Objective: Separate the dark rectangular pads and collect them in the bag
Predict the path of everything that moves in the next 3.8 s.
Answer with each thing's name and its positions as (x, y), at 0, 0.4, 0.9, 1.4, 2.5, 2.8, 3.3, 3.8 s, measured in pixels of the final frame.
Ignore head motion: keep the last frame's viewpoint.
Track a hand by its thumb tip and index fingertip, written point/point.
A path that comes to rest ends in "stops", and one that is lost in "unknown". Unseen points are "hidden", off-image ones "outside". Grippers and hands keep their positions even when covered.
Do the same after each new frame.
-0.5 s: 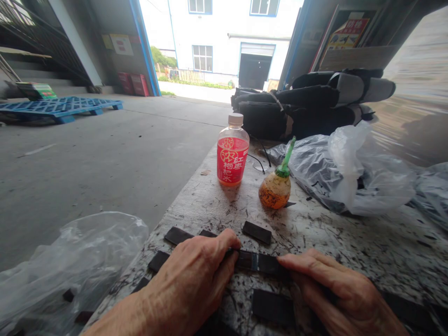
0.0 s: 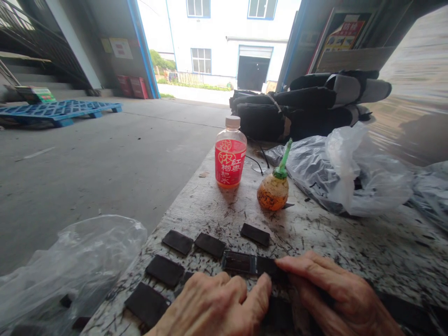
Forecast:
left hand: (246, 285)/(255, 262) (249, 297)/(262, 269) (249, 304)/(264, 276) (235, 296)/(263, 274) (238, 297)/(265, 284) (243, 293)/(266, 280) (244, 307)/(266, 293) (241, 296)/(259, 304)
right hand: (297, 282)/(276, 270) (291, 273)/(278, 263) (297, 280)/(276, 273) (317, 264)/(298, 260) (299, 270)/(274, 260) (302, 292)/(272, 274) (322, 301)/(287, 275) (297, 304)/(267, 283)

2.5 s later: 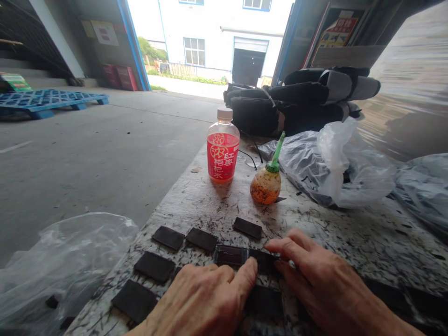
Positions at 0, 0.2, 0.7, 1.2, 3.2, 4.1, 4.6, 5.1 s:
dark rectangular pad: (264, 260) (260, 259) (265, 264) (258, 260) (236, 287) (233, 256) (228, 257) (229, 255)
left hand: (229, 290)/(256, 276) (234, 286)/(257, 272) (234, 299)/(257, 285) (231, 290)/(250, 296) (185, 248)/(201, 248) (177, 257)/(215, 240) (179, 285)/(209, 280) (181, 281)/(215, 276)
right hand: (288, 262)/(265, 253) (291, 282)/(263, 266) (309, 290)/(278, 267) (286, 294)/(257, 275) (243, 300)/(253, 318) (239, 251)/(258, 272) (239, 254)/(253, 274) (240, 252)/(252, 272)

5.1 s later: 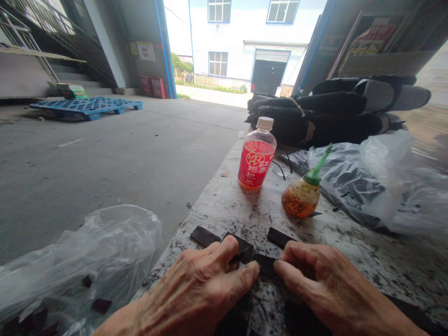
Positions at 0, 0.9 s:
right hand: (278, 262)/(293, 286) (307, 260)/(287, 258)

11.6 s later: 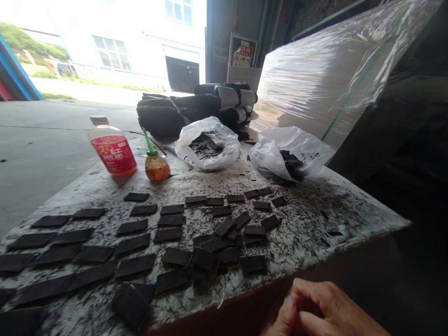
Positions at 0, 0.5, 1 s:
dark rectangular pad: (253, 265) (263, 260) (244, 300)

